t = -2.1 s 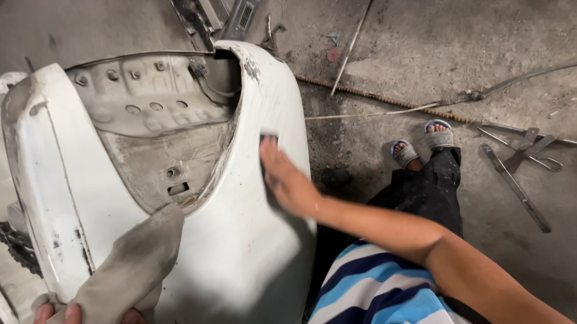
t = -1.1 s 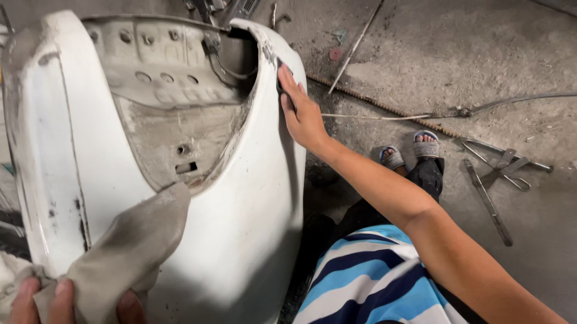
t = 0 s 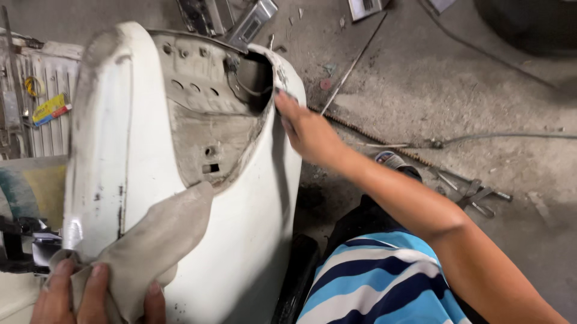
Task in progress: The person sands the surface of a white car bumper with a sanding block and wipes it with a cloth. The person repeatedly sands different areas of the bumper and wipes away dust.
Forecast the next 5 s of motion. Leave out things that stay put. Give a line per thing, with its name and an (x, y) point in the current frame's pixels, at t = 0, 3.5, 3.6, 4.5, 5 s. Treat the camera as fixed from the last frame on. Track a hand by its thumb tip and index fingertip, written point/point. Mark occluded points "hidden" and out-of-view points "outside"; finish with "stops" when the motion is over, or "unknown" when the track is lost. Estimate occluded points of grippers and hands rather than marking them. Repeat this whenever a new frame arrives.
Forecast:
black sanding block: (279, 97) (237, 9) (237, 13) (246, 34) (247, 35)
beige wiping cloth: (144, 248) hidden hidden (97, 239) (90, 249)
right hand: (287, 118)/(275, 91) (242, 15)/(226, 8) (244, 15)/(233, 15) (233, 40)/(242, 39) (237, 46)/(243, 42)

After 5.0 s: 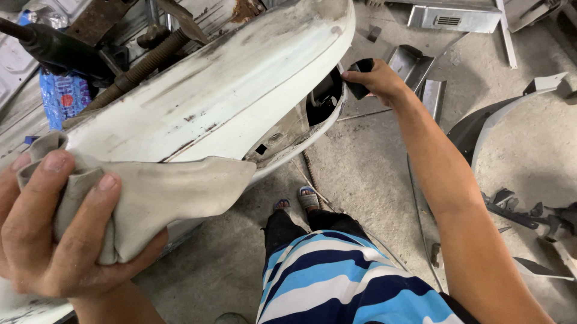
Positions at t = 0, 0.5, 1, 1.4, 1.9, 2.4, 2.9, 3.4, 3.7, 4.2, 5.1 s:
black sanding block: (359, 78) (356, 58) (362, 91) (361, 77) (363, 88) (357, 82) (367, 89) (364, 128) (383, 109) (389, 161) (368, 128)
beige wiping cloth: (144, 198) (142, 191) (146, 201) (150, 201) (148, 216) (143, 214) (152, 216) (158, 213) (156, 231) (164, 219) (166, 247)
left hand: (170, 207)/(109, 174) (177, 214)/(112, 180) (183, 208)/(120, 179) (185, 216)/(126, 183) (179, 233)/(118, 191) (189, 235)/(131, 193) (190, 231)/(135, 191) (185, 232)/(139, 198) (186, 232)/(139, 197) (173, 234)/(132, 202) (193, 270)/(153, 242)
right hand: (345, 76)/(349, 76) (343, 68)/(347, 74) (344, 75)/(348, 77) (348, 84)/(352, 87) (348, 88)/(351, 94) (345, 88)/(349, 95) (349, 97)/(353, 100) (356, 113)/(357, 119) (373, 112)/(380, 94) (390, 165)/(387, 161) (362, 136)/(359, 114)

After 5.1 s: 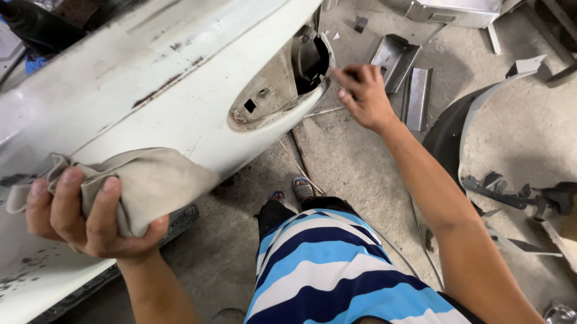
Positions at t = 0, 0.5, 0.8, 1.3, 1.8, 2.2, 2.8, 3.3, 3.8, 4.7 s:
black sanding block: (348, 83) (344, 81) (339, 96) (329, 104) (326, 104) (326, 107) (340, 81) (337, 85) (332, 89) (343, 76)
beige wiping cloth: (135, 187) (138, 190) (142, 192) (139, 191) (136, 192) (138, 189) (138, 181) (139, 174) (139, 176) (144, 179)
left hand: (167, 213)/(119, 182) (169, 220)/(114, 185) (166, 224)/(110, 191) (165, 224)/(106, 187) (168, 220)/(103, 187) (161, 223)/(102, 189) (166, 213)/(104, 179) (163, 216)/(100, 181) (169, 210)/(105, 176) (168, 215)/(105, 180)
right hand: (342, 91)/(338, 69) (335, 86)/(329, 73) (338, 85)/(329, 74) (333, 91)/(323, 84) (327, 95)/(318, 84) (329, 94)/(322, 80) (334, 89)/(328, 75) (331, 94)/(323, 80) (331, 102)/(325, 85) (340, 75)/(334, 62)

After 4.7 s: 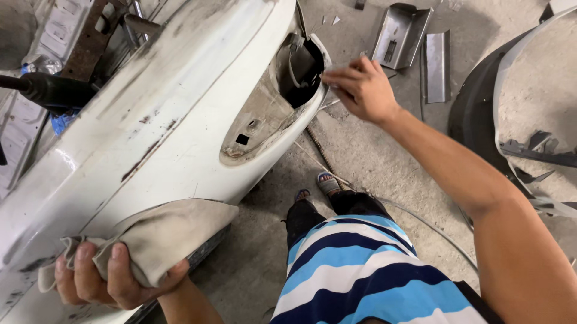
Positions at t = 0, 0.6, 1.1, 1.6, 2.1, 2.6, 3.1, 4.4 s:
black sanding block: (335, 87) (329, 77) (329, 72) (315, 62) (319, 64) (329, 151) (429, 236) (366, 156)
beige wiping cloth: (158, 238) (161, 239) (156, 248) (146, 246) (147, 243) (244, 186) hidden hidden
left hand: (183, 267)/(125, 248) (189, 271)/(128, 251) (181, 281)/(121, 262) (179, 278)/(119, 260) (177, 271)/(118, 256) (267, 193)/(280, 189) (380, 121)/(380, 117) unknown
right hand: (332, 87)/(323, 75) (330, 89)/(323, 80) (331, 86)/(320, 75) (319, 78)/(311, 65) (320, 82)/(313, 70) (336, 150)/(327, 143) (436, 231)/(437, 232) (372, 148)/(387, 131)

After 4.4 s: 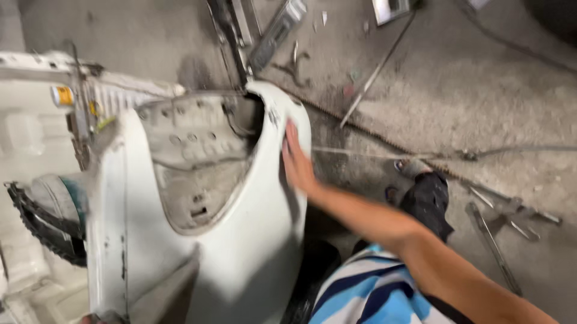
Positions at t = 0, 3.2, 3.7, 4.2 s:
black sanding block: (288, 144) (287, 83) (290, 95) (321, 137)
right hand: (285, 134)/(288, 111) (287, 96)/(281, 80) (282, 92)/(273, 77) (327, 136)/(321, 134)

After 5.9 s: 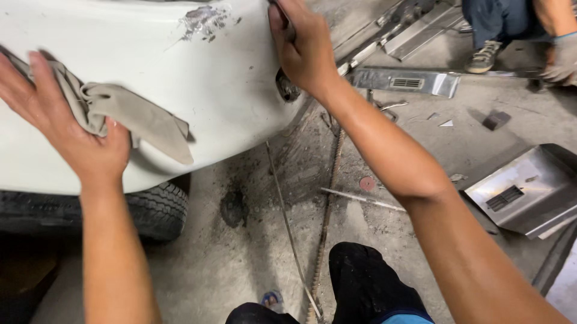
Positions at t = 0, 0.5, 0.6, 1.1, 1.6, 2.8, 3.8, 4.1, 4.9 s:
black sanding block: (284, 20) (299, 22) outside (296, 7) (288, 17) (315, 29) (321, 39) (320, 42) (288, 76)
beige wiping cloth: (113, 110) (133, 95) (130, 93) (140, 90) (149, 93) (148, 87) (145, 86) (142, 92) (164, 89)
left hand: (114, 114)/(37, 66) (142, 105)/(52, 62) (148, 99)/(58, 56) (159, 100)/(72, 57) (158, 103)/(67, 61) (154, 105)/(69, 74) (150, 107)/(74, 75) (146, 107)/(67, 74) (177, 101)/(115, 79)
right hand: (290, 81)/(280, 46) (308, 46)/(300, 10) (309, 49)/(299, 14) (306, 29)/outside (303, 31)/outside (322, 40)/(321, 14) (312, 31)/(313, 2) (313, 31)/(309, 13) (287, 103)/(281, 73)

